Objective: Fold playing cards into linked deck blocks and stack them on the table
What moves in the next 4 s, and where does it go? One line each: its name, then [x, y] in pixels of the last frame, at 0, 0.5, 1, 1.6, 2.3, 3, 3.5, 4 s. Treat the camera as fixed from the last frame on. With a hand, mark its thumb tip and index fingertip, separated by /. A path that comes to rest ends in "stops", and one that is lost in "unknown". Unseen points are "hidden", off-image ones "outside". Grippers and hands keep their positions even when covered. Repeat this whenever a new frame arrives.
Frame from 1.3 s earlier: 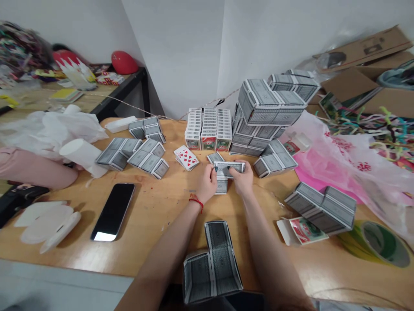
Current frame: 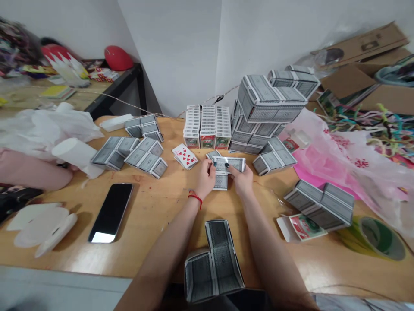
flat piece of linked folded gray cards: [225, 169] [225, 170] [222, 172] [225, 168] [226, 168] [216, 160] [218, 161] [218, 162]
left hand: [214, 165]/[215, 167] [215, 166]/[212, 177] [211, 165]/[210, 171] [212, 161]/[215, 162] [218, 170]/[217, 157] [208, 160]/[209, 154] [209, 160]/[212, 156] [211, 163]/[214, 163]
right hand: [228, 166]/[232, 164] [229, 166]/[233, 164] [225, 169]/[227, 166] [229, 163]/[233, 161] [231, 163]/[234, 160] [227, 164]/[228, 159] [224, 165]/[225, 164] [221, 171]/[224, 165]

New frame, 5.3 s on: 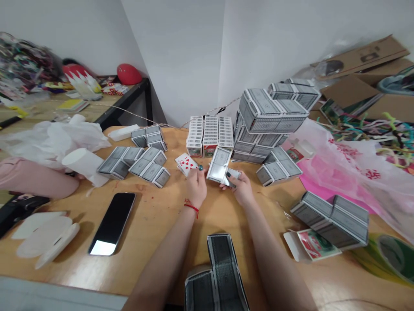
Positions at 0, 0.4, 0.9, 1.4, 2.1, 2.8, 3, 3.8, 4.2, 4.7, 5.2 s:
flat piece of linked folded gray cards: [222, 168] [229, 164] [226, 165] [223, 164] [217, 170] [207, 168] [208, 167] [207, 166] [205, 168] [207, 184] [208, 181]
red hearts playing card: [187, 163] [187, 162] [187, 162] [203, 170] [228, 182] [243, 166] [243, 166] [237, 169] [237, 172] [240, 191] [239, 189]
left hand: [202, 171]/[206, 175] [198, 171]/[192, 160] [191, 168]/[195, 161] [228, 189]/[232, 188] [218, 179]/[217, 171] [211, 175]/[210, 166] [211, 175]/[210, 166] [209, 172]/[204, 163] [209, 173]/[200, 162] [208, 190]/[200, 176] [208, 189]/[202, 175]
right hand: [228, 175]/[233, 174] [233, 173]/[236, 172] [230, 175]/[229, 171] [232, 173]/[233, 171] [231, 176]/[227, 174] [242, 169]/[246, 169] [242, 169]/[245, 168] [236, 171]/[239, 173] [237, 175]/[239, 176] [241, 194]/[240, 197] [240, 192]/[242, 198]

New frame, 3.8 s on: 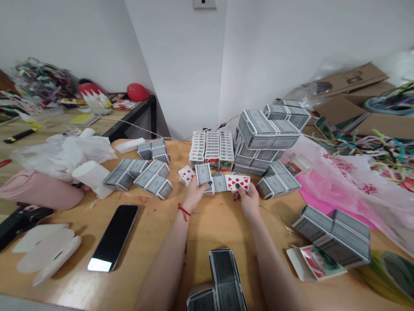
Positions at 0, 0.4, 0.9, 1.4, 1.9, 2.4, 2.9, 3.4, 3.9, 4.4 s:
flat piece of linked folded gray cards: [209, 179] [208, 180] [209, 196] [210, 194] [209, 191] [208, 187] [212, 190] [210, 193] stops
red hearts playing card: [238, 182] [238, 186] [241, 204] [241, 202] [238, 199] [236, 194] [242, 198] [240, 203] stops
left hand: [212, 184]/[207, 175] [211, 185]/[202, 174] [210, 202]/[203, 189] [211, 201]/[205, 187] [210, 199]/[204, 187] [209, 192]/[204, 181] [212, 197]/[208, 186] stops
right hand: [238, 184]/[240, 186] [238, 188]/[240, 189] [242, 207]/[242, 210] [242, 205]/[244, 211] [240, 201]/[243, 208] [238, 198]/[243, 207] [244, 197]/[246, 203] [243, 202]/[246, 208] [242, 202]/[245, 209] [240, 203]/[242, 209]

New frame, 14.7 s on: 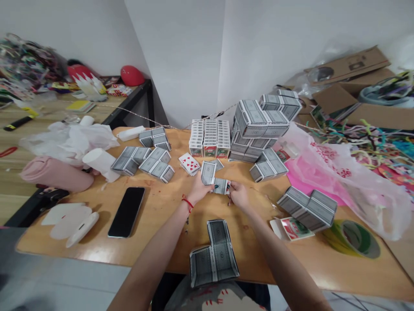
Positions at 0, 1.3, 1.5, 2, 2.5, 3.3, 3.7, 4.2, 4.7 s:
flat piece of linked folded gray cards: [213, 178] [220, 198] [218, 198] [219, 203] [219, 203] [218, 205] [216, 187] [223, 191] [225, 192]
red hearts playing card: [228, 187] [225, 179] [221, 178] [221, 182] [222, 182] [221, 184] hidden hidden hidden
left hand: [216, 186]/[208, 173] [216, 182]/[219, 183] [220, 183]/[219, 180] [218, 187]/[215, 186] [218, 186]/[217, 184] [217, 187]/[217, 187] [206, 177]/[205, 176] [208, 177]/[208, 176] [212, 179]/[213, 182]
right hand: [227, 188]/[226, 191] [226, 182]/[224, 183] [223, 181]/[220, 180] [226, 186]/[224, 183] [227, 185]/[225, 184] [226, 187]/[224, 185] [231, 181]/[223, 179] [226, 186]/[227, 181] [226, 183]/[224, 182]

